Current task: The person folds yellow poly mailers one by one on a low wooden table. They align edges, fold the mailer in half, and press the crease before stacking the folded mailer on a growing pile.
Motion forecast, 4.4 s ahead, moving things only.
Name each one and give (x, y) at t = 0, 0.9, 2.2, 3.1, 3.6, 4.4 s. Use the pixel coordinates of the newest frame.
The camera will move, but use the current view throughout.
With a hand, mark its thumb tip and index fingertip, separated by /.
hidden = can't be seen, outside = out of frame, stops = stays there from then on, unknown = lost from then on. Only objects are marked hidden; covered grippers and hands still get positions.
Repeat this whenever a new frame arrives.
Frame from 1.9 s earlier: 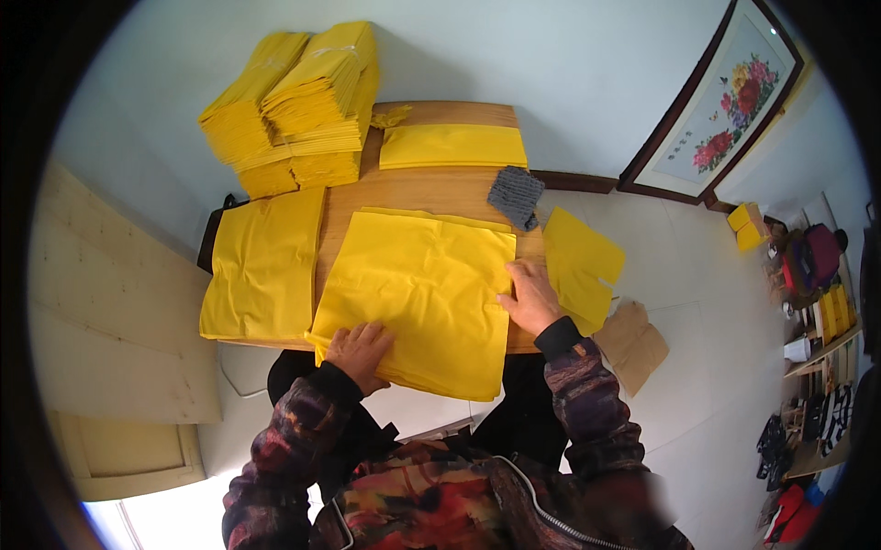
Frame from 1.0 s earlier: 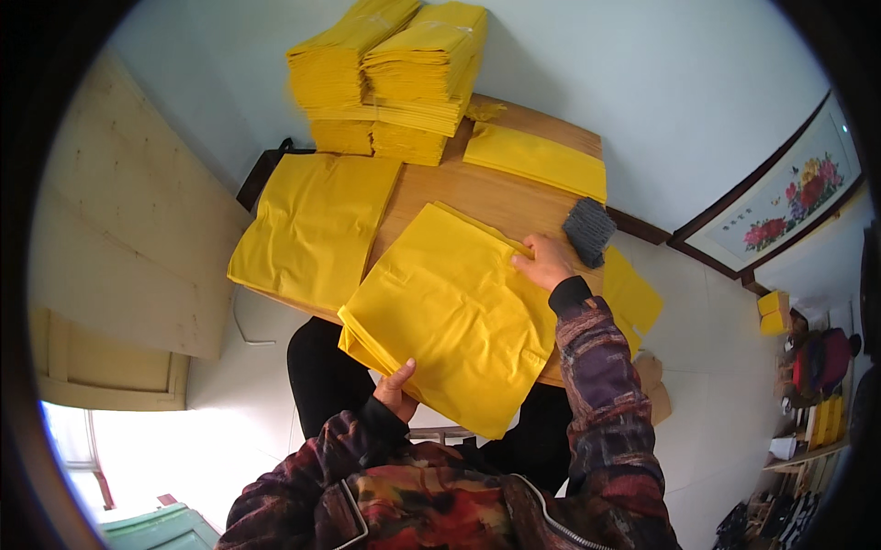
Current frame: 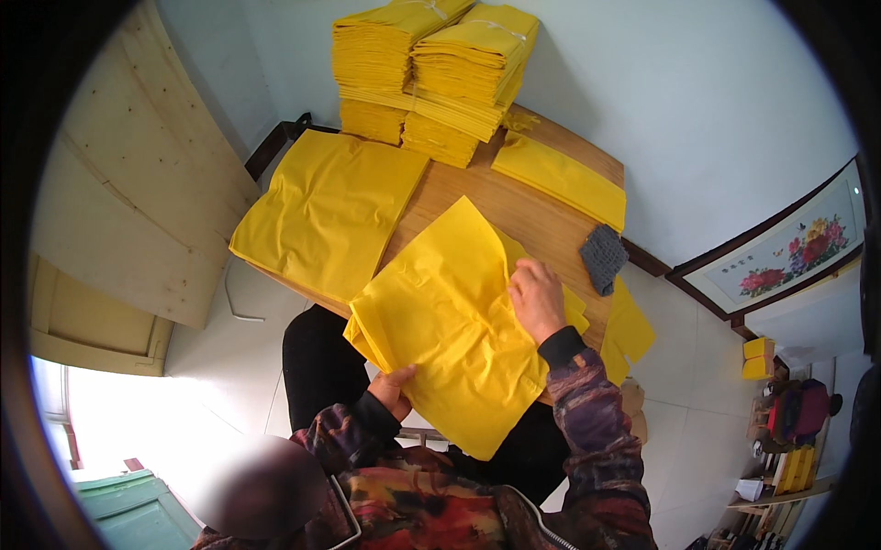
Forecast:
bunch of yellow sheets: (452, 323) (463, 319) (480, 319) (469, 315) stops
left hand: (413, 367)/(417, 349) (414, 365)/(418, 349) (386, 346)/(429, 340) (408, 354)/(420, 345) stops
right hand: (512, 287)/(516, 283) (532, 253)/(537, 253) (555, 360)/(552, 357) (545, 361)/(547, 352) (546, 361)/(547, 352) (555, 350)/(568, 336)

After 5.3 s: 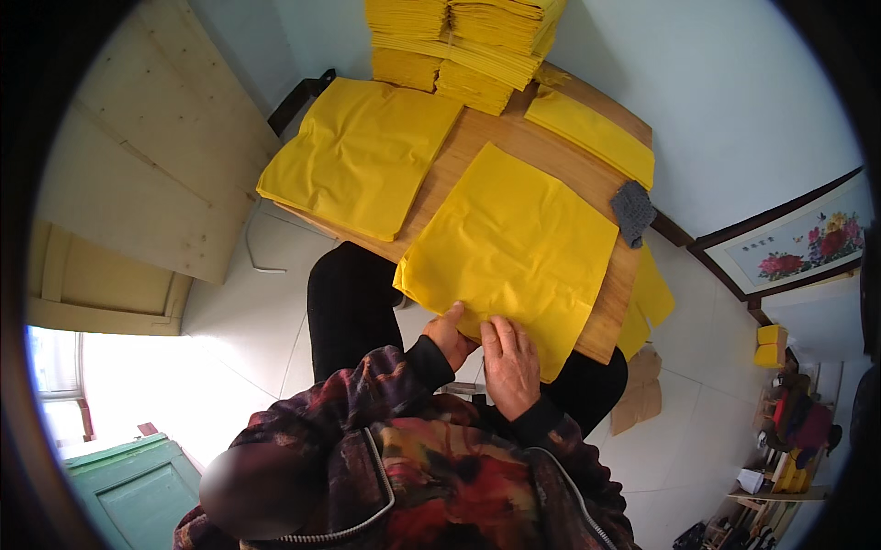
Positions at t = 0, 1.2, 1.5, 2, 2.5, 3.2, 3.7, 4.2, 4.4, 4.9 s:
bunch of yellow sheets: (509, 257) (530, 252) (525, 250) (527, 247) (526, 248) (515, 252) (514, 254) (506, 252) (507, 257) (503, 268)
left hand: (455, 301)/(472, 298) (446, 316)/(438, 295) (438, 299)/(453, 272) (471, 315)/(476, 302) (470, 307)/(489, 283) (475, 292)/(480, 278) (479, 277)/(482, 271) (465, 284)/(474, 273) (473, 281)/(479, 267) (478, 275)/(483, 260)
right hand: (488, 352)/(488, 324) (515, 333)/(512, 330) (511, 325)/(508, 321) (507, 326)/(517, 310) (506, 326)/(514, 308) (501, 315)/(506, 297) (509, 309)/(514, 293) (513, 303)/(521, 288) stops

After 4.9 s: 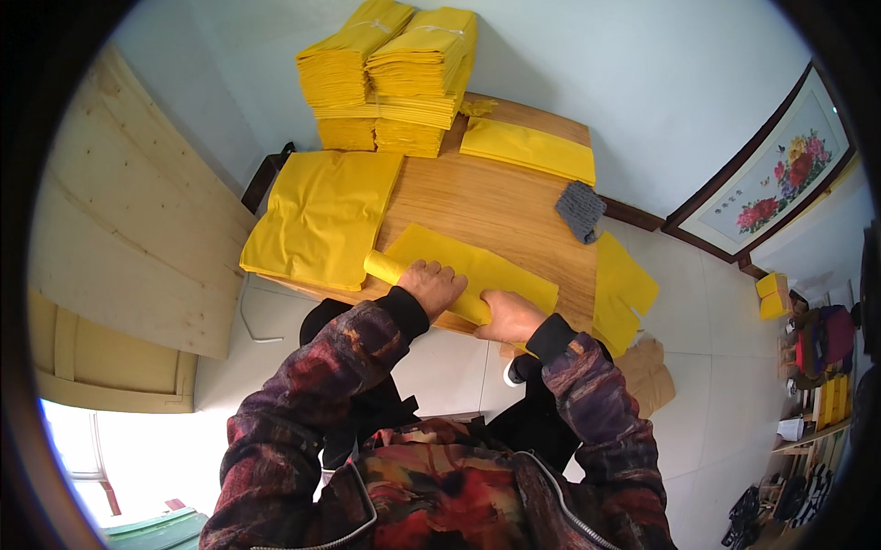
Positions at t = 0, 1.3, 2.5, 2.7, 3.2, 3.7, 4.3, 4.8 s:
bunch of yellow sheets: (465, 293) (459, 319) (459, 327) (459, 322) (467, 321) (465, 312) (469, 312) (471, 297)
left hand: (445, 305)/(446, 290) (440, 314)/(437, 304) (405, 332)/(414, 313) (407, 331)/(417, 306) (415, 322)/(420, 303) (404, 294)/(414, 282) (427, 312)/(435, 298) (431, 313)/(440, 296)
right hand: (486, 324)/(491, 309) (487, 352)/(487, 326) (498, 352)/(495, 327) (499, 346)/(501, 321) (502, 352)/(507, 327) (506, 351)/(508, 326) (503, 341)/(508, 314) (496, 311)/(497, 291)

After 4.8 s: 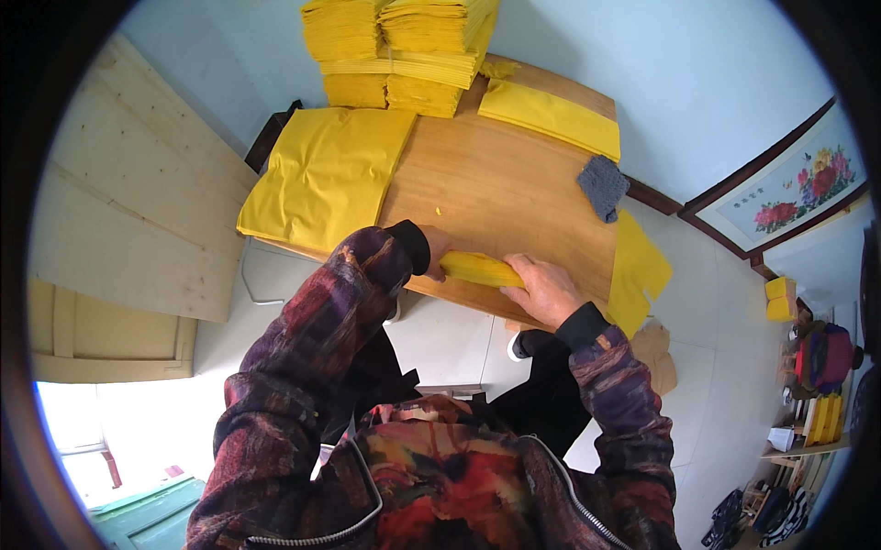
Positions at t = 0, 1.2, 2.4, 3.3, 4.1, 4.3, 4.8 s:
bunch of yellow sheets: (482, 269) (473, 212) (476, 227) (477, 223) stops
left hand: (437, 283)/(448, 265) (467, 301)/(486, 267) (457, 325)/(481, 287) (456, 313)/(478, 278) (405, 271)/(412, 281) (410, 272)/(414, 282) (326, 476)/(388, 492)
right hand: (507, 287)/(510, 265) (520, 162)/(520, 160) (522, 200)/(523, 178) (494, 296)/(498, 264) (443, 297)/(448, 254) (423, 281)/(428, 246) (464, 241)/(456, 232)

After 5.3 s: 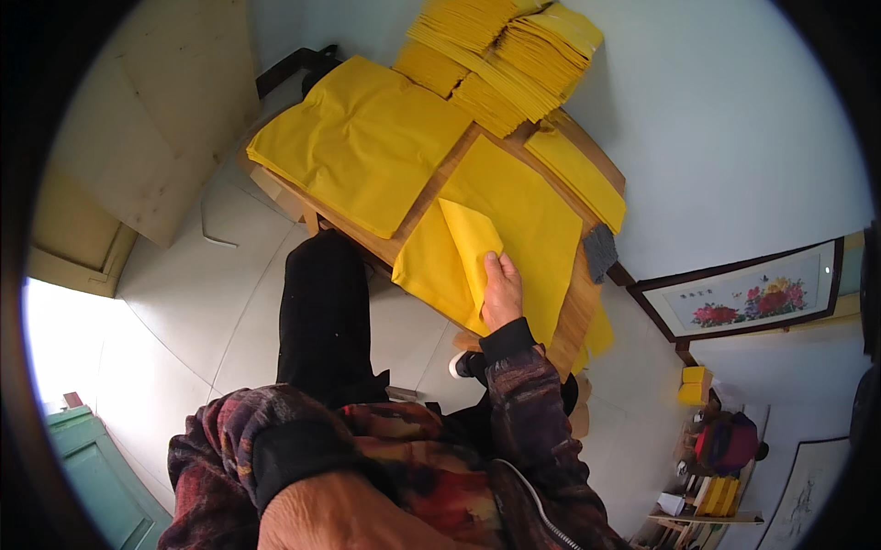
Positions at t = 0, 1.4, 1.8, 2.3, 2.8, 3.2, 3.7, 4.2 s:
bunch of yellow sheets: (498, 241) (500, 238) (498, 240) (513, 230) (514, 231) (514, 234) (510, 234) (526, 232)
yellow sheet: hidden hidden hidden hidden hidden hidden (430, 261) (456, 253)
left hand: outside (503, 310)/(498, 259) (400, 264)/(399, 282) (505, 297)/(495, 260) (509, 308)/(491, 258) (479, 275)/(456, 240) (422, 259)/(428, 260) (445, 274)/(440, 263)
right hand: (491, 251)/(479, 250) (487, 263)/(477, 262) (487, 257)/(475, 259) (496, 260)/(484, 250) (501, 258)/(489, 251) (490, 260)/(479, 260) (491, 260)/(482, 263) (541, 255)/(530, 238)

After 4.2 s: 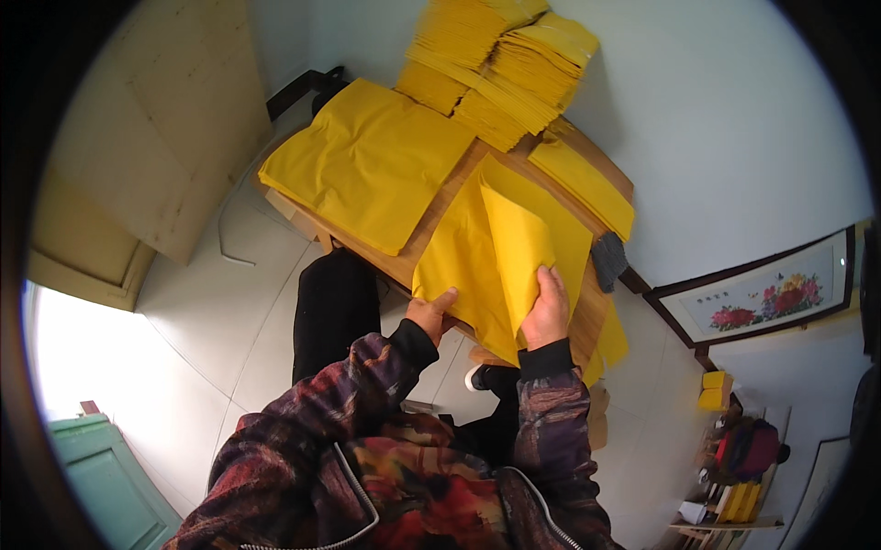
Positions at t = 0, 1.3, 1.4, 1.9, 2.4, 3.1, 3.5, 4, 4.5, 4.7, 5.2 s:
bunch of yellow sheets: (530, 245) (603, 256) (601, 257) (643, 286) (675, 293) (666, 230) (546, 218) (518, 242) (524, 244) (518, 243) (516, 243)
yellow sheet: (454, 268) (522, 144) (523, 97) (560, 238) (530, 256) (523, 284) (518, 306) stops
left hand: (454, 288)/(450, 278) (458, 63)/(460, 67) (491, 18)/(489, 28) (511, 296)/(502, 294) (509, 328)/(508, 320) unknown
right hand: (546, 267)/(534, 250) (685, 250)/(674, 234) (685, 252)/(675, 235) (711, 278)/(700, 262) (745, 269)/(734, 248) (733, 172)/(719, 154) (482, 254)/(484, 250) (462, 276)/(460, 270) (464, 272)/(465, 265) (511, 285)/(518, 270) (567, 318)/(576, 311)

